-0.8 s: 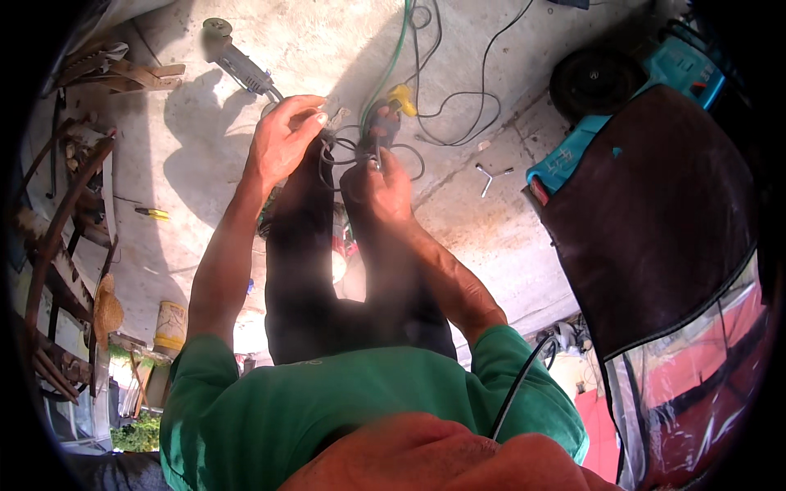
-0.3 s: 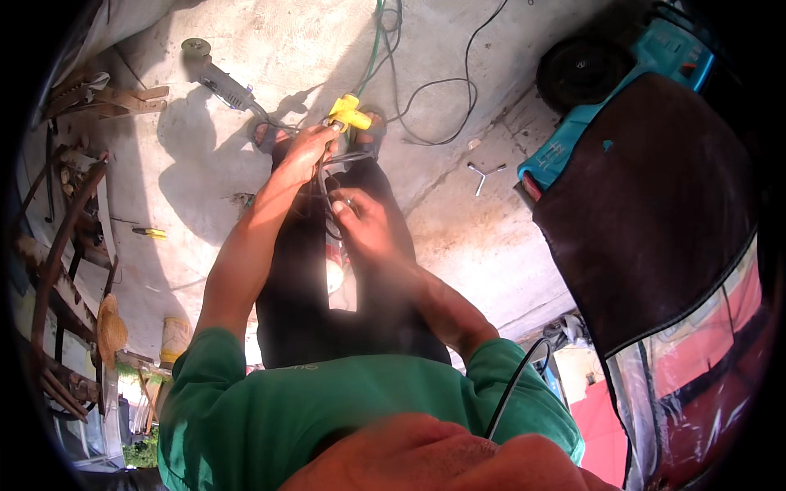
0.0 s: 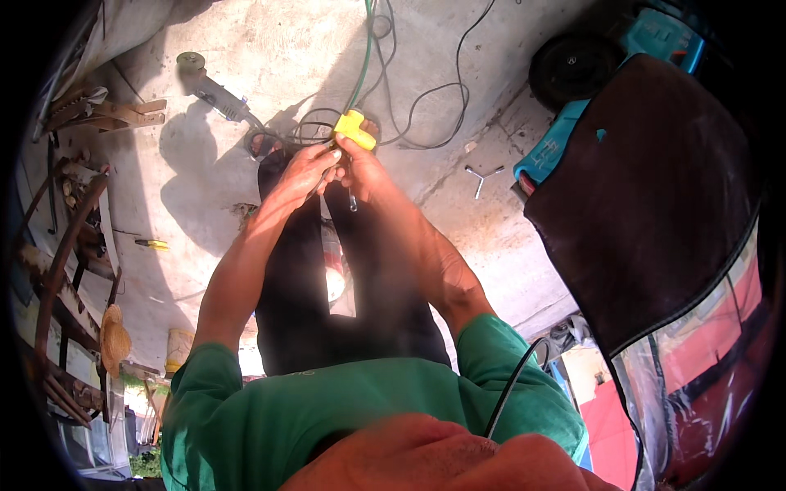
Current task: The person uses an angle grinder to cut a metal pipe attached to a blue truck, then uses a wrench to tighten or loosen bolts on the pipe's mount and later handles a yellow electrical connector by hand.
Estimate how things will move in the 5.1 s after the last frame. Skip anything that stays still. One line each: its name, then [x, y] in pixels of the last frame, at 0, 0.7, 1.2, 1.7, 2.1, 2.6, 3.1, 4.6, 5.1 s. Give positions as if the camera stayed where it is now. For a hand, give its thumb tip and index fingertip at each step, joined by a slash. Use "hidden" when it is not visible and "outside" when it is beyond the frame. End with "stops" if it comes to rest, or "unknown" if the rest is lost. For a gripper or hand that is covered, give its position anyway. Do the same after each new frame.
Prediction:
yellow electrical socket connector: [354, 129] [391, 103] [335, 174] [321, 160] [326, 143] [360, 137] [364, 144] hidden [396, 130]
angle grinder power plug and cord: [333, 144] [295, 164] [245, 65] stops
black charger plug and cord: [407, 146] [407, 146] [407, 146] [407, 146] [399, 140] [378, 160] [383, 161] [394, 123] [407, 139]
small metal socket wrench: [352, 199] [393, 163] [399, 155] [403, 148] [406, 144] [401, 169] [402, 165] [379, 142] [147, 225]
left hand: [335, 149]/[339, 159] [304, 181]/[293, 177] [332, 157]/[326, 151] [317, 131]/[336, 139] [324, 121]/[345, 132] [357, 119]/[375, 121] [355, 125]/[365, 128] [377, 151]/[380, 159] [159, 229]/[162, 226]
right hand: [343, 134]/[336, 145] [387, 104]/[376, 119] [337, 196]/[337, 185] [404, 156]/[406, 145] [402, 145]/[405, 141] [384, 167]/[391, 155] [386, 166]/[394, 157] [387, 124]/[376, 122] [421, 199]/[421, 201]

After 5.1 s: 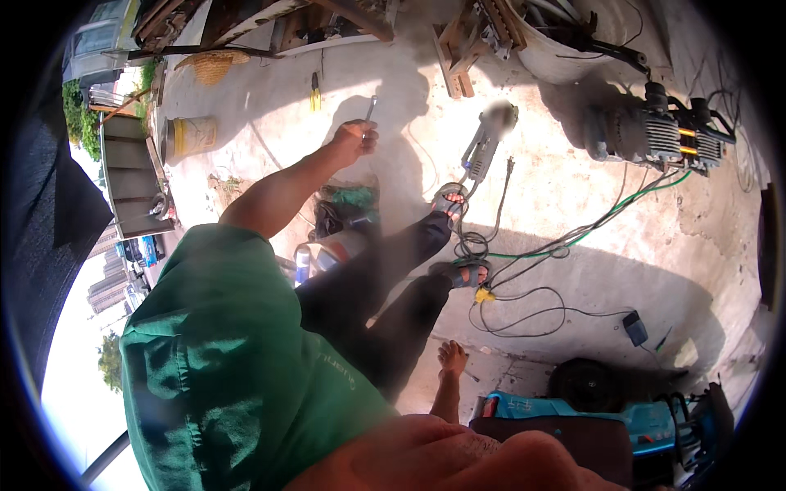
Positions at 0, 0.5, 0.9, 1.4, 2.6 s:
small metal socket wrench: [371, 112] [370, 171] [371, 220] [372, 277] hidden
left hand: [369, 126]/[372, 129] [324, 146]/[327, 153] [315, 287]/[316, 288] [368, 294]/[373, 289] [352, 378]/[354, 375]
right hand: [451, 342]/[449, 344] [470, 329]/[466, 326] [449, 377]/[445, 375] [424, 386]/[421, 387] [465, 361]/[473, 361]

